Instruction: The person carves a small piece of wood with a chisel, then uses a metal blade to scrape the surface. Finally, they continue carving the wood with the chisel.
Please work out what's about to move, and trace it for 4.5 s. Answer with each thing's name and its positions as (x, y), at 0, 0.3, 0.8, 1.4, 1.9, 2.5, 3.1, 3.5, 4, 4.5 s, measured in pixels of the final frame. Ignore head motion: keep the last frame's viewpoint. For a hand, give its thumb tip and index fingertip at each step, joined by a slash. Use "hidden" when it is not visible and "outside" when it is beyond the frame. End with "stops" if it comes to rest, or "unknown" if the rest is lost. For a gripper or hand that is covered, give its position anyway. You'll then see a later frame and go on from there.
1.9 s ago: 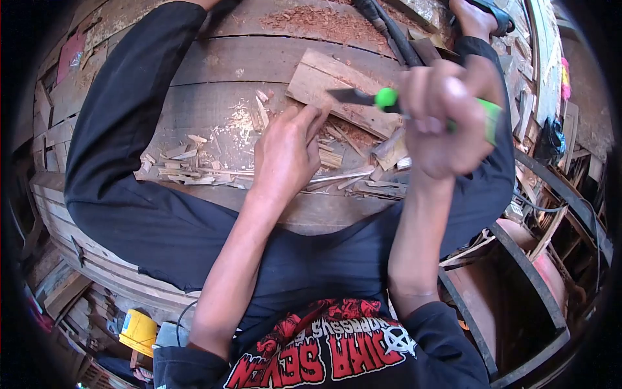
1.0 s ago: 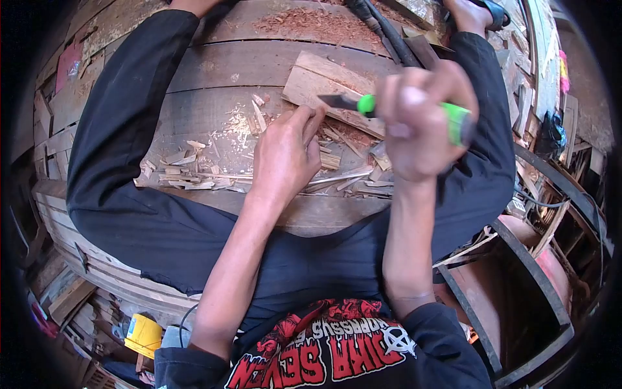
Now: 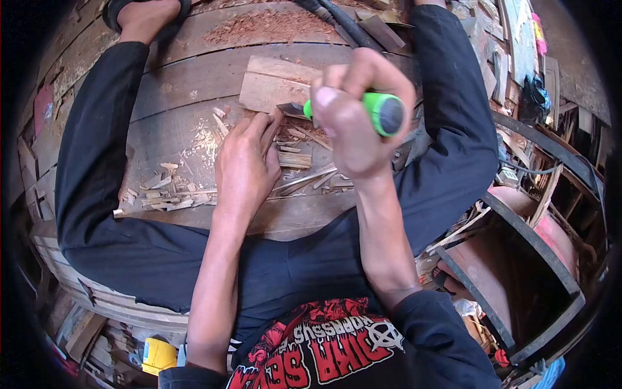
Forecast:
green-handled chisel: (335, 112) (342, 103) (359, 108) (348, 102) (418, 112) (382, 129) (323, 110) (314, 114) (322, 96) (328, 115)
small carved wood piece: (271, 127) (273, 128) (273, 129) (274, 126) (272, 125) (271, 120) (272, 111) (269, 112) (271, 115) (270, 123)
left hand: (268, 144)/(273, 120) (268, 144)/(274, 120) (278, 142)/(273, 120) (280, 137)/(270, 129) (273, 135)/(263, 139) (272, 124)/(268, 137) (273, 113)/(266, 137) (273, 115)/(266, 136) (267, 116)/(265, 129) (264, 120)/(261, 137)
right hand: (316, 88)/(346, 108) (329, 85)/(353, 111) (320, 91)/(349, 115) (319, 84)/(347, 109) (511, 135)/(500, 142) (423, 176)/(445, 181) (292, 93)/(319, 110) (282, 95)/(308, 113) (320, 78)/(339, 101) (312, 95)/(345, 121)

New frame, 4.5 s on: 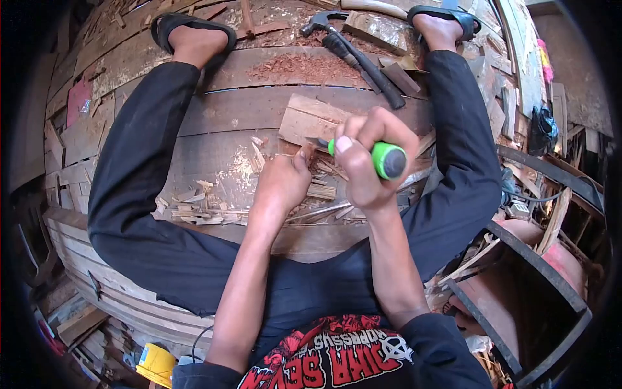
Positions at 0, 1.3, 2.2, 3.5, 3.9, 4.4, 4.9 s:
green-handled chisel: (358, 153) (344, 165) (422, 153) (383, 143) stops
small carved wood piece: (305, 156) (305, 154) (307, 162) (296, 159) (302, 152) (325, 140) (325, 161)
left hand: (300, 152)/(296, 168) (304, 152)/(297, 170) (306, 165)/(302, 179) (259, 142)/(297, 143) (268, 141)/(277, 135) (289, 155)/(291, 144) (316, 161)/(327, 162)
right hand: (349, 138)/(369, 157) (334, 160)/(355, 174) (484, 151)/(477, 169) (304, 164)/(320, 127) (308, 168)/(315, 141) (357, 115)/(355, 101) (331, 123)/(321, 116)

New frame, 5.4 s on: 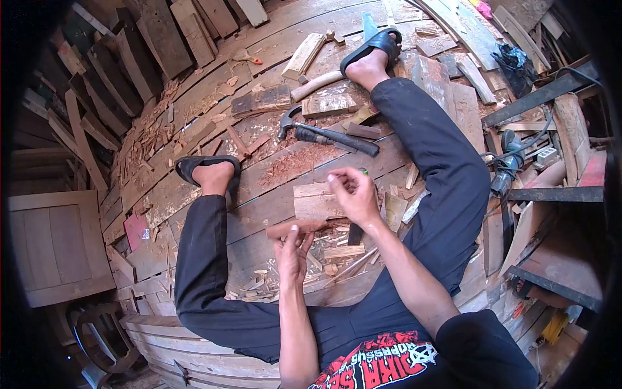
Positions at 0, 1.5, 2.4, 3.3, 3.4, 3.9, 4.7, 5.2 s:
green-handled chisel: (357, 226) (360, 205) (299, 209) (328, 200) (323, 200) (321, 197) (337, 189) (321, 186)
small carved wood piece: (295, 229) (319, 229) (305, 214) (321, 212) (320, 214) (313, 212) stops
left hand: (295, 227)/(285, 220) (311, 231)/(322, 234) (299, 208)/(304, 216) (309, 208)/(310, 213) (313, 206)/(312, 213) (307, 205)/(308, 214) stops
right hand: (330, 179)/(329, 176) (351, 179)/(361, 192) (299, 206)/(312, 214) (313, 214)/(318, 206) (312, 215)/(319, 209) (334, 203)/(320, 202) (357, 196)/(320, 200) (326, 188)/(321, 192)

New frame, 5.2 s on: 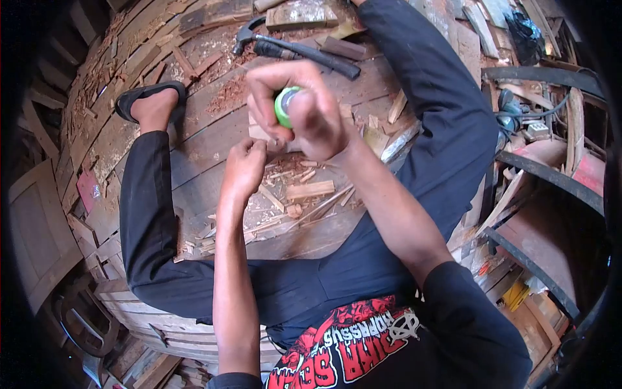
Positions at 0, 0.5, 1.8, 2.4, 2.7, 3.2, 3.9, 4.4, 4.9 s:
green-handled chisel: (286, 109) (311, 104) (307, 157) (316, 171) (311, 179) (301, 172) (299, 173) (298, 176) (292, 177)
small carved wood piece: (271, 148) (276, 157) (282, 160) (282, 160) (280, 163) (284, 163) (284, 162) (282, 165) (279, 164)
left hand: (263, 141)/(267, 150) (276, 153)/(269, 156) (282, 160)/(291, 168) (269, 155)/(294, 171) (268, 154)/(290, 172) (269, 154)/(291, 174) (269, 154)/(291, 175) (269, 154)/(293, 171) (265, 154)/(287, 174)
right hand: (299, 112)/(286, 120) (315, 108)/(308, 123) (326, 157)/(319, 130) (315, 182)/(314, 149) (315, 190)/(305, 162) (312, 187)/(303, 158) (308, 187)/(301, 162) (312, 199)/(305, 168) (304, 198)/(300, 169)

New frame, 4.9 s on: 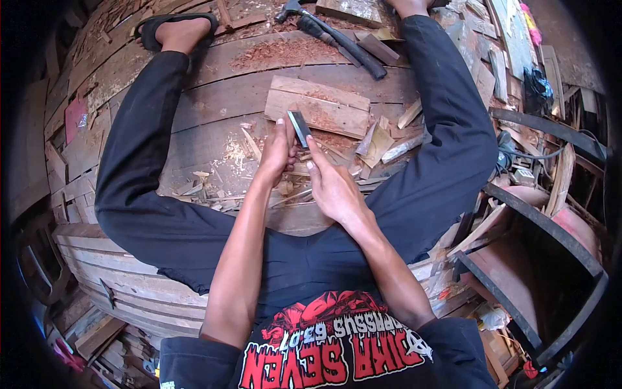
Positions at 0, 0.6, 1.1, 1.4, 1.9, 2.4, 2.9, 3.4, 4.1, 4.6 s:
green-handled chisel: (306, 145) (305, 153) (299, 153) (300, 149) (301, 140) (311, 127) (323, 145) (290, 142) (298, 152) (298, 153)
left hand: (280, 120)/(295, 145) (276, 126)/(295, 148) (279, 124)/(298, 141) (275, 123)/(297, 139) (276, 121)/(287, 108) (291, 128)/(305, 143) (273, 119)/(290, 132) (269, 121)/(288, 140) (278, 123)/(300, 141) (277, 123)/(300, 137)
right hand: (314, 168)/(315, 140) (313, 175)/(314, 146) (304, 169)/(307, 142) (305, 167)/(308, 140) (309, 158)/(310, 132) (319, 139)/(322, 118) (321, 149)/(320, 126) (298, 153)/(298, 130) (309, 168)/(311, 141) (304, 163)/(307, 138)

